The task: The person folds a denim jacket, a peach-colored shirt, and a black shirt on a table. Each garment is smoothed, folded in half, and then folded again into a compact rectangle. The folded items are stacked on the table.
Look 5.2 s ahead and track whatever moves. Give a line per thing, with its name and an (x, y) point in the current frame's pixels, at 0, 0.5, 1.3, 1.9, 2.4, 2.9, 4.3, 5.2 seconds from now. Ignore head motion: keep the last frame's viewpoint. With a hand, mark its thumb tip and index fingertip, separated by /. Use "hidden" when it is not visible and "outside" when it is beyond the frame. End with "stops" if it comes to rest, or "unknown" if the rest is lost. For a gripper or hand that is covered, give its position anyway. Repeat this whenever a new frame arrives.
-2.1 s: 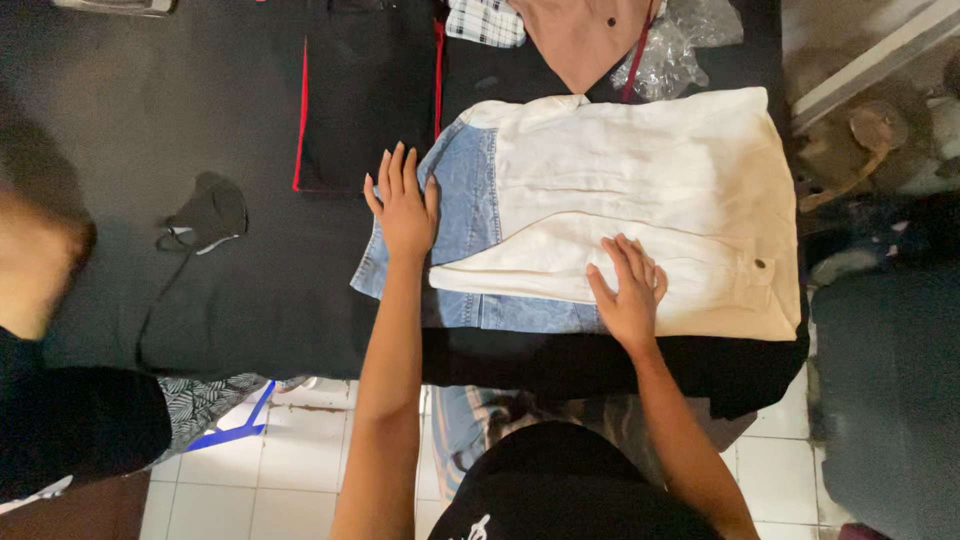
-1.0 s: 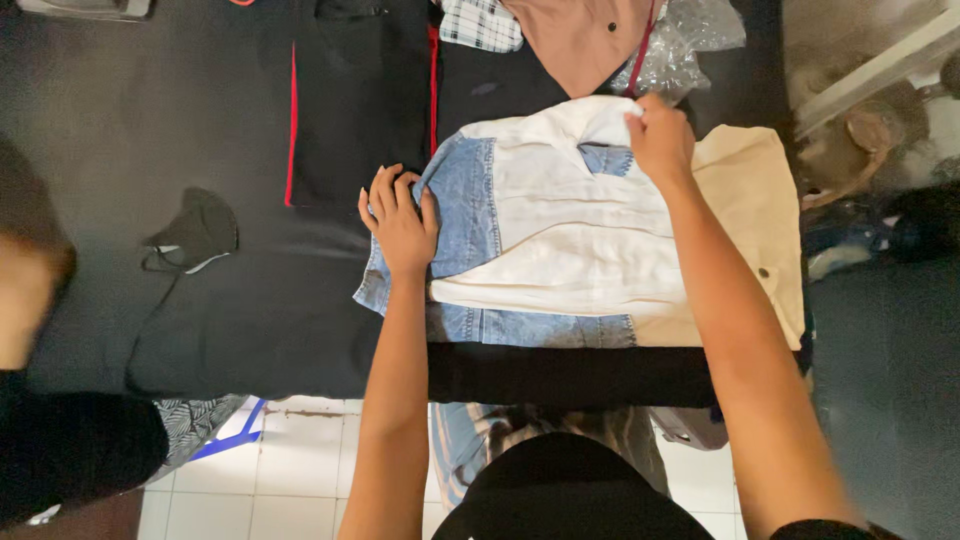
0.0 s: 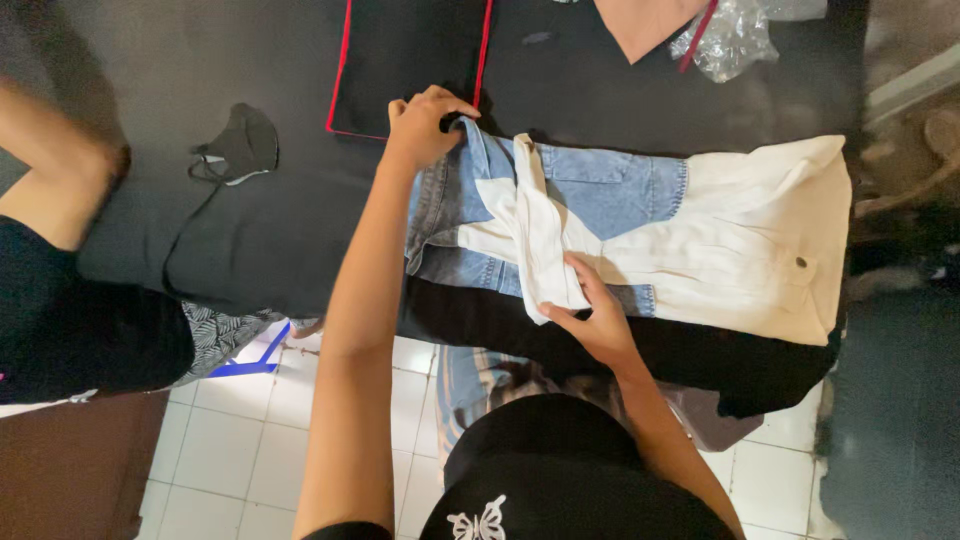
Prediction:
blue denim and white jacket: (622, 233) (613, 234) (613, 228) (606, 243) (615, 241) (611, 232) (604, 241) (621, 239)
left hand: (456, 139)/(471, 120) (443, 150)/(465, 149) (441, 145)/(449, 128) (431, 291)/(410, 261) (424, 262)/(402, 258) (459, 202)/(477, 164) (595, 235)/(580, 190) (598, 256)/(594, 196)
right hand: (546, 306)/(564, 259) (541, 345)/(542, 289) (519, 335)/(518, 280) (464, 243)/(435, 226) (456, 228)/(448, 212) (521, 292)/(522, 262) (743, 208)/(785, 212) (790, 309)/(814, 291)

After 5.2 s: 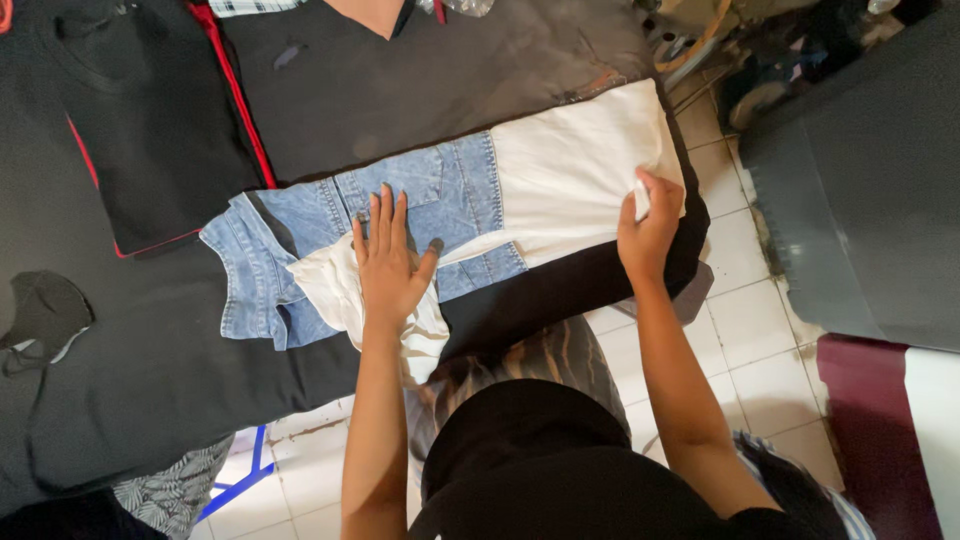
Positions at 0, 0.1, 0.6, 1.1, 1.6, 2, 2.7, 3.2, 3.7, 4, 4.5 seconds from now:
left hand: (437, 246)/(399, 195) (437, 246)/(399, 195) (437, 248)/(401, 197) (437, 247)/(400, 198) (458, 259)/(407, 201) (499, 251)/(516, 215) (512, 243)/(542, 229) (506, 258)/(538, 249) (533, 251)/(543, 212) (531, 238)/(543, 211) (545, 253)/(551, 240)
right hand: (633, 195)/(641, 170) (644, 195)/(654, 170) (648, 208)/(670, 177) (642, 189)/(638, 164) (635, 203)/(616, 167) (636, 194)/(646, 178) (644, 206)/(644, 180) (666, 217)/(649, 204) (610, 241)/(618, 204) (623, 218)/(602, 202) (666, 225)/(639, 189)

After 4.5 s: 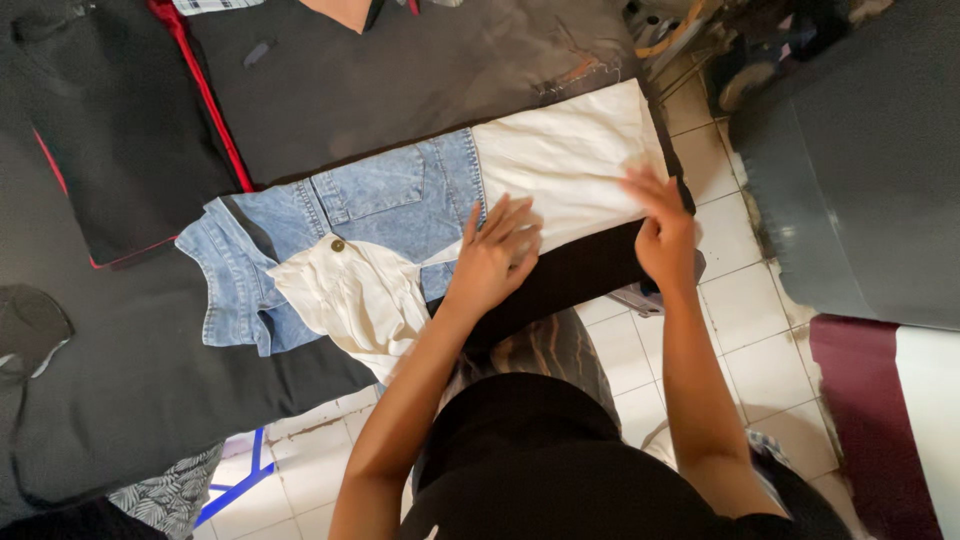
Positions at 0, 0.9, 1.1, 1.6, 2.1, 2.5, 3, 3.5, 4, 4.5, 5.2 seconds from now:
left hand: (530, 249)/(536, 236) (429, 188)/(415, 158) (386, 197)/(360, 168) (252, 242)/(246, 209) (256, 243)/(250, 213) (267, 239)/(261, 220) (288, 240)/(289, 242) (299, 238)/(286, 243) (340, 213)/(314, 191) (474, 183)/(439, 149) (462, 183)/(437, 150)
right hand: (652, 217)/(623, 182) (528, 176)/(536, 137) (521, 178)/(527, 141) (422, 223)/(419, 180) (382, 244)/(378, 210) (323, 300)/(315, 271) (577, 152)/(592, 124) (595, 131)/(605, 130) (595, 143)/(618, 112) (570, 139)/(600, 106) (568, 138)/(635, 84)

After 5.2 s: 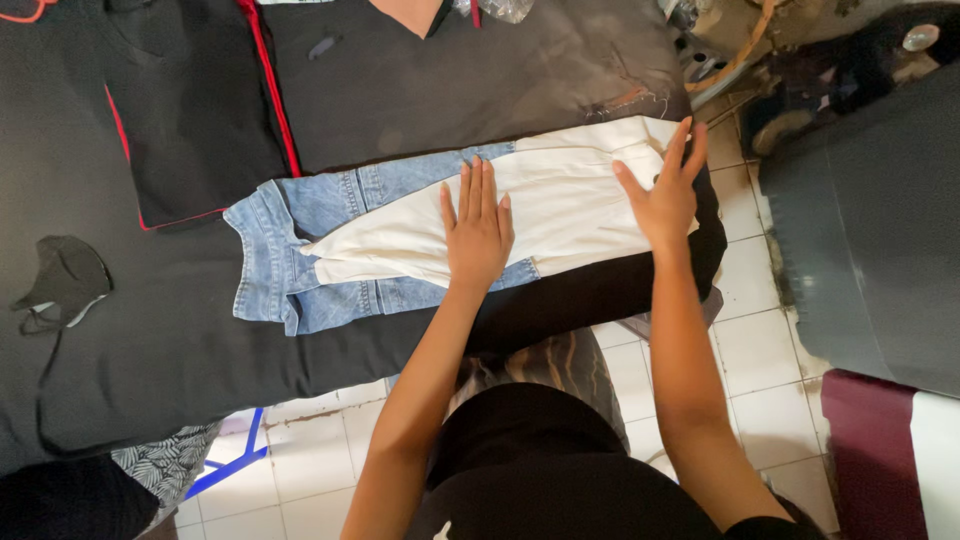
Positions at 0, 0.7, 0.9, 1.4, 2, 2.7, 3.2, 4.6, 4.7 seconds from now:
blue denim and white jacket: (465, 220) (456, 225) (436, 220) (339, 243) (351, 243) stops
left hand: (504, 200)/(484, 165) (504, 202)/(488, 162) (453, 187)/(446, 155) (241, 250)/(275, 229) (281, 255)/(228, 235) (278, 232)/(257, 207) (323, 234)/(311, 200) (304, 227)/(254, 216) (303, 228)/(254, 217)
right hand: (613, 168)/(687, 124) (633, 149)/(640, 132) (573, 146)/(575, 116) (362, 228)/(360, 173) (475, 202)/(472, 173) (401, 259)/(396, 218) (396, 262)/(392, 219) (460, 176)/(472, 145) (469, 180)/(481, 158)

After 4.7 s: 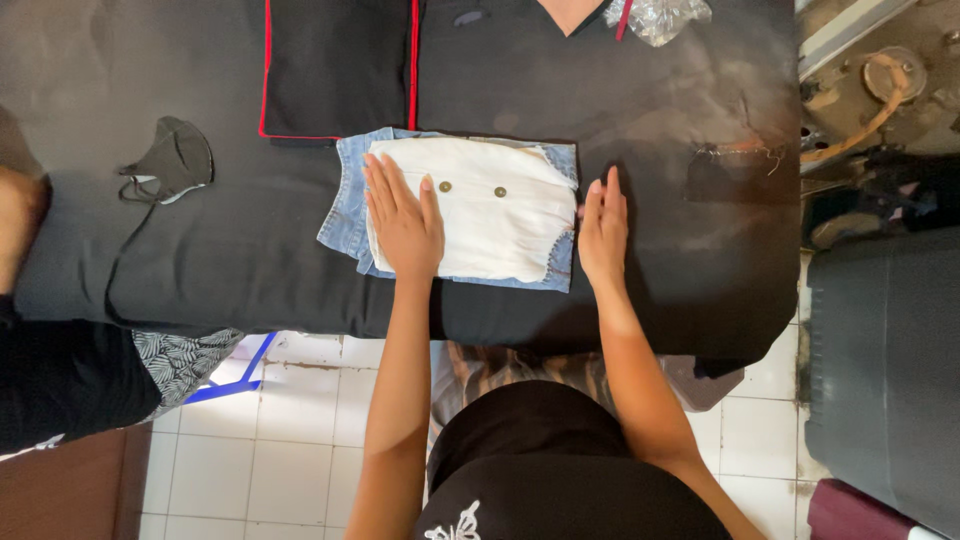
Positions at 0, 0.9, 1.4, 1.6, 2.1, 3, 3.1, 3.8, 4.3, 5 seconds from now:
blue denim and white jacket: (458, 210) (463, 205) (539, 115) (565, 35) (527, 161) stops
left hand: (426, 181)/(382, 157) (422, 217)/(413, 191) (443, 96)/(487, 104) outside (434, 184)/(422, 165) (492, 249)/(470, 237) (494, 250)/(470, 228) (543, 214)/(521, 172) (538, 213)/(499, 176) (545, 219)/(491, 185)
right hand: (594, 187)/(604, 169) (563, 168)/(575, 171) (557, 61)/(561, 36) (580, 79)/(555, 71) (523, 283)/(510, 259) (602, 242)/(614, 237) (606, 240)/(623, 236) (555, 204)/(577, 159) (546, 156)/(569, 111) (459, 152)/(452, 115)

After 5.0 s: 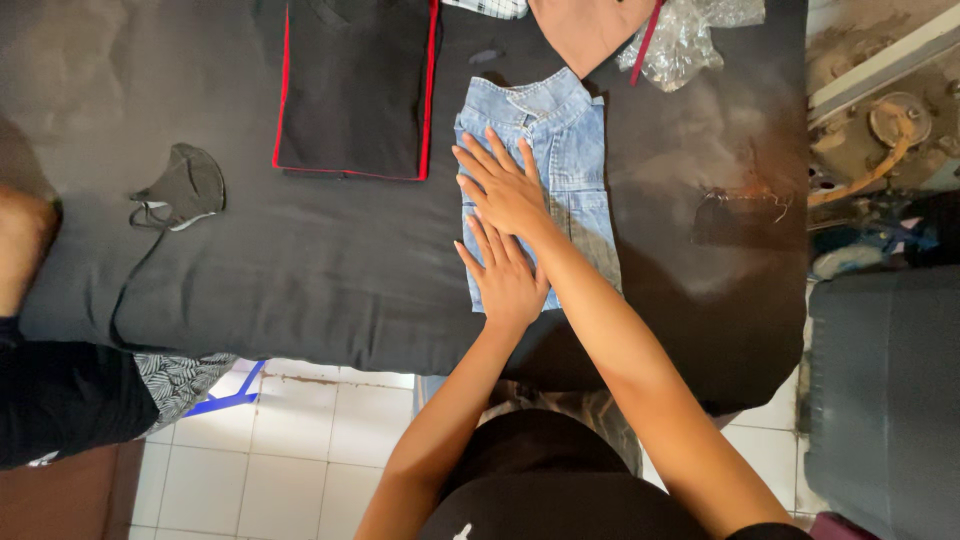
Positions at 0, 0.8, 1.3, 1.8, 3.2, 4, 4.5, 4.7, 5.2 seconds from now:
blue denim and white jacket: (537, 195) (537, 195) (537, 195) (538, 198) (318, 32) (319, 46) (332, 22) stops
left hand: (547, 251)/(495, 216) (541, 248)/(493, 214) (481, 289)/(461, 272) (492, 227)/(477, 238) (275, 72)/(274, 65) outside outside outside (391, 16)/outside
right hand: (464, 183)/(458, 148) (541, 186)/(571, 156) (638, 234)/(625, 256) (586, 218)/(595, 226) (365, 90)/(368, 57) outside outside outside outside

